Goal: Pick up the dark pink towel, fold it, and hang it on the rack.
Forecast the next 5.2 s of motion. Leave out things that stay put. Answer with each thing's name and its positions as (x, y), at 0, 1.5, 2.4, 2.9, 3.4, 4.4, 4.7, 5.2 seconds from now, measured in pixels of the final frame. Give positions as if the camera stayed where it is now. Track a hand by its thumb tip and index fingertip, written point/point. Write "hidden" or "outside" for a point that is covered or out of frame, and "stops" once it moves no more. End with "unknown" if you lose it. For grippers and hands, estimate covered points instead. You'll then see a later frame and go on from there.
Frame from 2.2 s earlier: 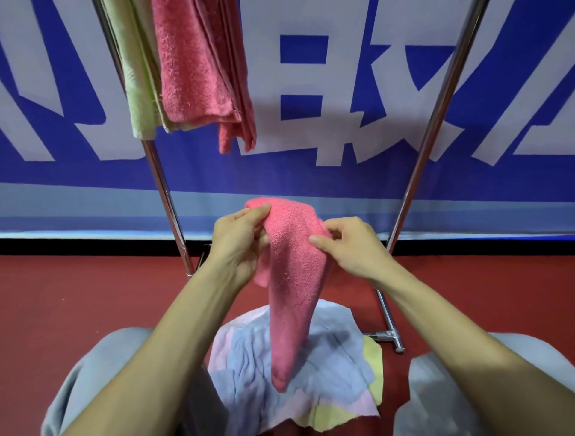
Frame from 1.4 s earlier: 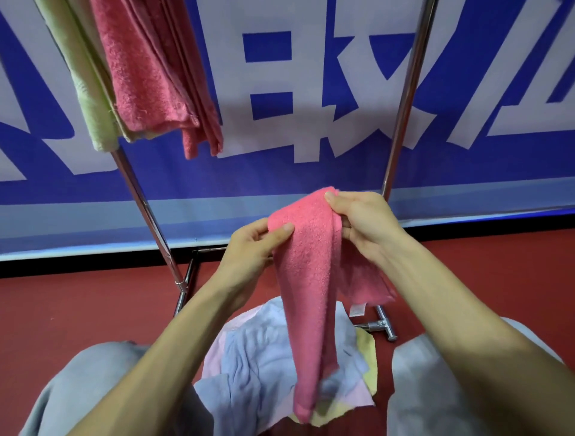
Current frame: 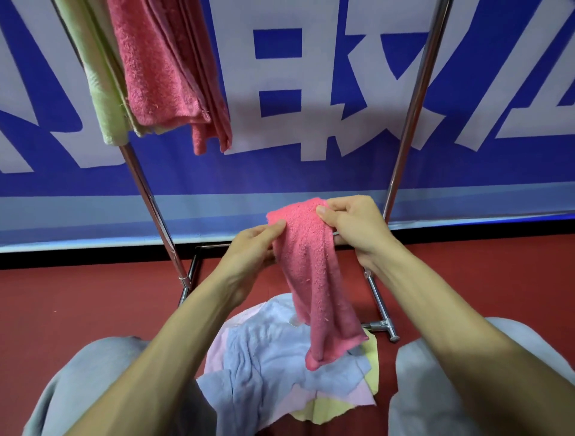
dark pink towel: (314, 265) (327, 262) (333, 231) (341, 225) (338, 230) (345, 245) (308, 255) (304, 257)
left hand: (287, 223)/(297, 234) (322, 268)/(325, 257) (325, 315)/(297, 303) (336, 293)/(335, 304) (318, 312)/(321, 307) (286, 264)/(287, 248) (301, 249)/(289, 224) (296, 225)/(296, 216)
right hand: (316, 209)/(310, 218) (331, 196)/(325, 188) (353, 173)/(356, 170) (359, 170)/(358, 168) (363, 175)/(365, 170) (342, 189)/(339, 185) (318, 201)/(308, 194) (312, 194)/(302, 185)

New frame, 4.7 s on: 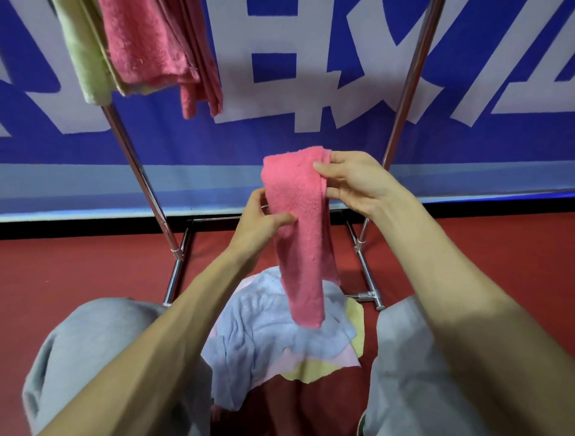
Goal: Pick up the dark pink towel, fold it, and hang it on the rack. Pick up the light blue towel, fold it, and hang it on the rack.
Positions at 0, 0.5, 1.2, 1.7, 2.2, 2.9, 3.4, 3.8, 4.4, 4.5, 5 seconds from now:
dark pink towel: (301, 225) (297, 227) (275, 244) (279, 185) (363, 69) outside outside outside (229, 24) stops
left hand: (293, 218)/(283, 194) (289, 193)/(290, 185) (266, 175)/(271, 178) (298, 72)/(306, 77) outside outside outside outside outside outside (311, 191)/(316, 179)
right hand: (312, 170)/(302, 163) (307, 162)/(297, 153) (291, 188)/(286, 178) (337, 57)/(329, 56) outside unknown

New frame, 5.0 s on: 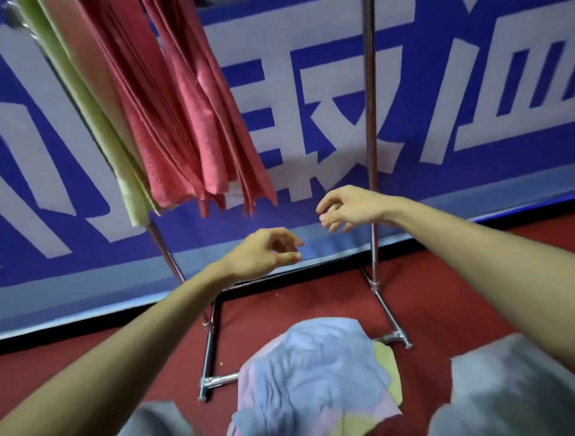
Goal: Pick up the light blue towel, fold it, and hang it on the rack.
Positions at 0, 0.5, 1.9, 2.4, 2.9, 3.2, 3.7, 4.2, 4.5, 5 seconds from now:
light blue towel: (310, 373) (310, 373) (282, 356) (275, 334) (293, 347) (292, 344) (286, 327) (261, 329) (263, 332) (272, 343)
left hand: (301, 260)/(303, 249) (332, 312)/(334, 309) (255, 259)/(258, 250) (267, 262)/(279, 256) (290, 280)/(287, 271) (290, 277)/(282, 287) (253, 252)/(249, 269) (209, 247)/(219, 255) (209, 252)/(216, 254) (253, 263)/(260, 271)
right hand: (321, 217)/(317, 214) (366, 310)/(362, 311) (282, 260)/(281, 260) (274, 251)/(271, 253) (290, 257)/(289, 259) (295, 253)/(293, 255) (300, 256)/(302, 257) (314, 291)/(315, 291) (339, 290)/(334, 297) (299, 263)/(299, 265)

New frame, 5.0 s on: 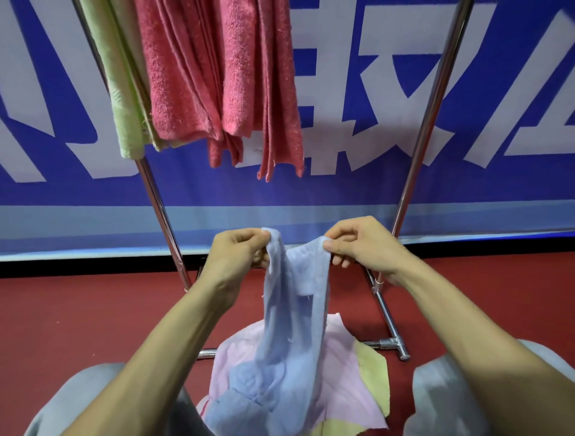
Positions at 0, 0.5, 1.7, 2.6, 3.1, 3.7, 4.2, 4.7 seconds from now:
light blue towel: (287, 346) (292, 355) (305, 369) (303, 357) (301, 336) (297, 334) (297, 334) (300, 212)
left hand: (268, 235)/(277, 246) (280, 245)/(285, 247) (295, 258)/(300, 248) (301, 286)/(302, 287) (263, 251)/(283, 242) (273, 237)/(256, 245) (265, 207)/(253, 221) outside
right hand: (324, 246)/(324, 249) (300, 248)/(293, 248) (334, 240)/(325, 244) (347, 211)/(343, 209) (360, 208)/(354, 206) (361, 207)/(348, 201) (368, 191)/(361, 196) outside

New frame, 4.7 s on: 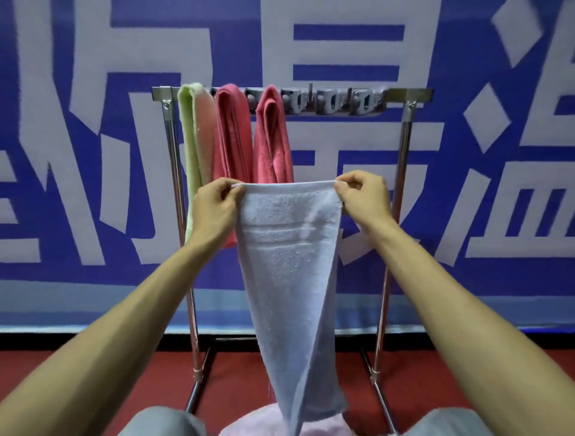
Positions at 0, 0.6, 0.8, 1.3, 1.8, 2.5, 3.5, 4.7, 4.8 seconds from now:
light blue towel: (295, 301) (298, 317) (299, 346) (308, 408) (300, 414) (303, 406) (306, 400) (307, 359) (306, 347)
left hand: (239, 186)/(247, 188) (255, 197)/(261, 189) (259, 237)/(263, 231) (284, 306)/(289, 309) (288, 319)/(289, 321) (278, 300)/(306, 317) (303, 332)/(302, 316) (293, 261)/(298, 262) (291, 245)/(299, 245)
right hand: (337, 182)/(332, 183) (344, 192)/(340, 194) (339, 236)/(333, 237) (325, 311)/(323, 309) (309, 316)/(307, 318) (302, 315)/(301, 312) (318, 317)/(311, 314) (312, 250)/(313, 245) (316, 239)/(315, 234)

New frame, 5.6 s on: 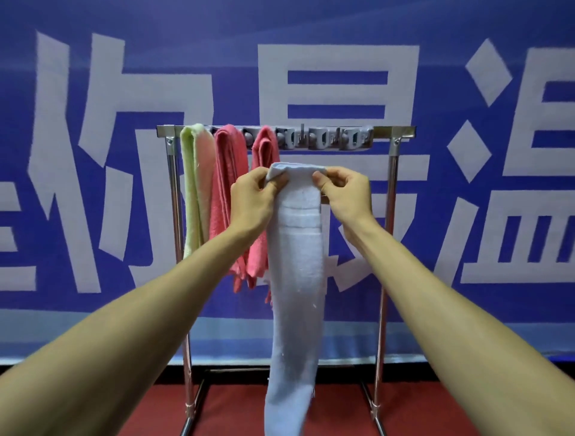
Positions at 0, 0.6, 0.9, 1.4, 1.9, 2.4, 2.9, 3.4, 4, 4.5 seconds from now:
light blue towel: (296, 301) (300, 305) (298, 311) (302, 329) (313, 322) (317, 322) (324, 308) (323, 321) (321, 309) (305, 322)
left hand: (285, 171)/(285, 181) (287, 172)/(290, 190) (278, 181)/(275, 187) (259, 241)/(271, 231) (306, 285)/(315, 290) (313, 244)/(315, 241) (309, 229)/(307, 228) (280, 232)/(289, 244) (313, 245)/(319, 247) (311, 227)/(315, 231)
right hand: (316, 171)/(314, 167) (325, 190)/(294, 210) (308, 236)/(298, 252) (298, 236)/(295, 242) (321, 222)/(324, 222) (340, 231)/(330, 235) (347, 234)/(334, 253) (317, 233)/(315, 230) (333, 226)/(334, 227) (349, 222)/(349, 234)

